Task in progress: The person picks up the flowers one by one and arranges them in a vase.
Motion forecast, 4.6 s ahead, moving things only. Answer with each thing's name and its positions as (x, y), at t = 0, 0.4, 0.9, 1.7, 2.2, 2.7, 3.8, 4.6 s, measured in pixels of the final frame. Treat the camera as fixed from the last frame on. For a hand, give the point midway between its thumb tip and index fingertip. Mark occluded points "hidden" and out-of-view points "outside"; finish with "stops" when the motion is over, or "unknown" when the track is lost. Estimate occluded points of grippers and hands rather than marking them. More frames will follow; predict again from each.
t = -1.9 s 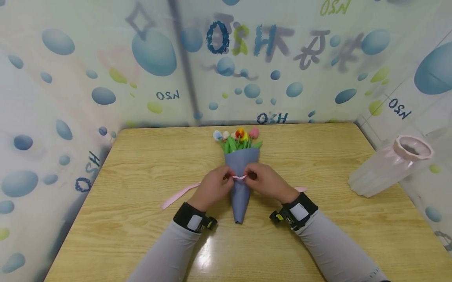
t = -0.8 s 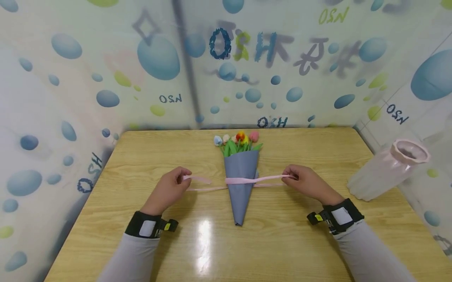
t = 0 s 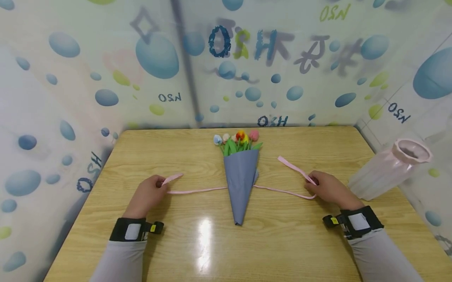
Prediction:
pink ribbon: (257, 186) (299, 171) stops
blue wrapping paper: (240, 183) (240, 183) (240, 183) (240, 182) (240, 182) (242, 182) (245, 171) (236, 170)
bunch of pastel tulips: (237, 147) (237, 147) (237, 147) (237, 147) (237, 147) (238, 147) (240, 128) (247, 135)
red-orange tulip: (240, 144) (240, 144) (240, 144) (240, 144) (240, 144) (241, 144) (246, 121) (249, 129)
left hand: (162, 184) (156, 171) (192, 158) (225, 170) (226, 172) (229, 171) (231, 168) (205, 171)
right hand: (302, 185) (301, 173) (270, 154) (255, 159) (243, 169) (238, 174) (243, 165) (245, 165)

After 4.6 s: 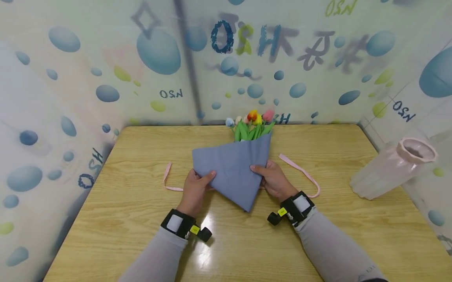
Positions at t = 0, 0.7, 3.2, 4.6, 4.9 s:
blue wrapping paper: (238, 168) (233, 170) (246, 177) stops
bunch of pastel tulips: (249, 132) (243, 137) (240, 143) stops
red-orange tulip: (251, 127) (243, 133) (242, 138) stops
left hand: (207, 169) (217, 172) (255, 201) (229, 190) (224, 189)

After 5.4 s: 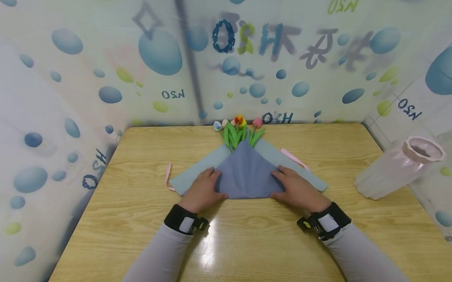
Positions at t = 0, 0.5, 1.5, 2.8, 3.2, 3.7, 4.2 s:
blue wrapping paper: (246, 171) (246, 170) (248, 177) stops
left hand: (221, 183) (216, 171) (212, 187) (215, 179) unknown
right hand: (268, 184) (274, 168) (281, 185) (273, 179) (272, 176) (272, 173) (273, 171)

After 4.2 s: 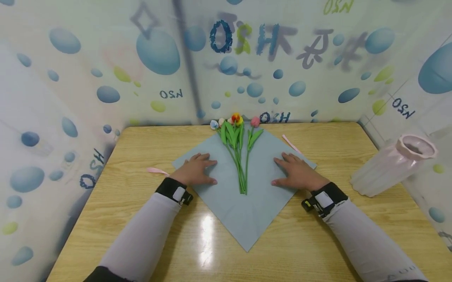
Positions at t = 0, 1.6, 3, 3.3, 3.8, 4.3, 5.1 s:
pink ribbed ceramic vase: (389, 165) (389, 165) (391, 165) (390, 165) (390, 165) (386, 164) (358, 160)

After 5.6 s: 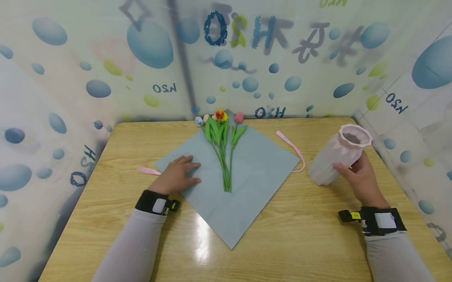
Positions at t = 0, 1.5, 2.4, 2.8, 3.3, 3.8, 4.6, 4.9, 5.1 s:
blue wrapping paper: (228, 175) (213, 177) (204, 180) (199, 179) stops
bunch of pastel tulips: (221, 139) (209, 141) (204, 143) (197, 142) stops
red-orange tulip: (220, 135) (211, 137) (206, 138) (200, 137) stops
pink ribbed ceramic vase: (338, 155) (304, 158) (288, 161) (285, 162) stops
left hand: (195, 172) (181, 173) (173, 174) (167, 174) (166, 173) (166, 166) (192, 139) (193, 144) (192, 146)
right hand: (335, 154) (301, 157) (284, 164) (281, 164) stops

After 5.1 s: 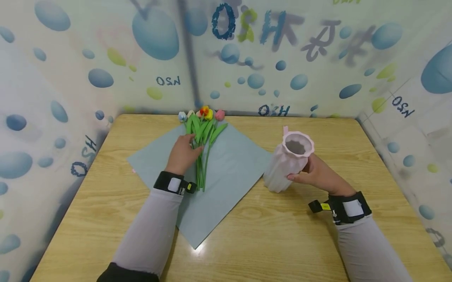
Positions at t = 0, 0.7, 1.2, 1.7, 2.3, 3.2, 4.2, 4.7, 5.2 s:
red-orange tulip: (201, 133) (200, 135) (200, 134) (197, 125) (197, 117) (203, 119) (229, 107) (235, 102) (245, 89)
left hand: (195, 142) (196, 150) (194, 148) (192, 138) (197, 129) (208, 129) (232, 110) (240, 107) (256, 102)

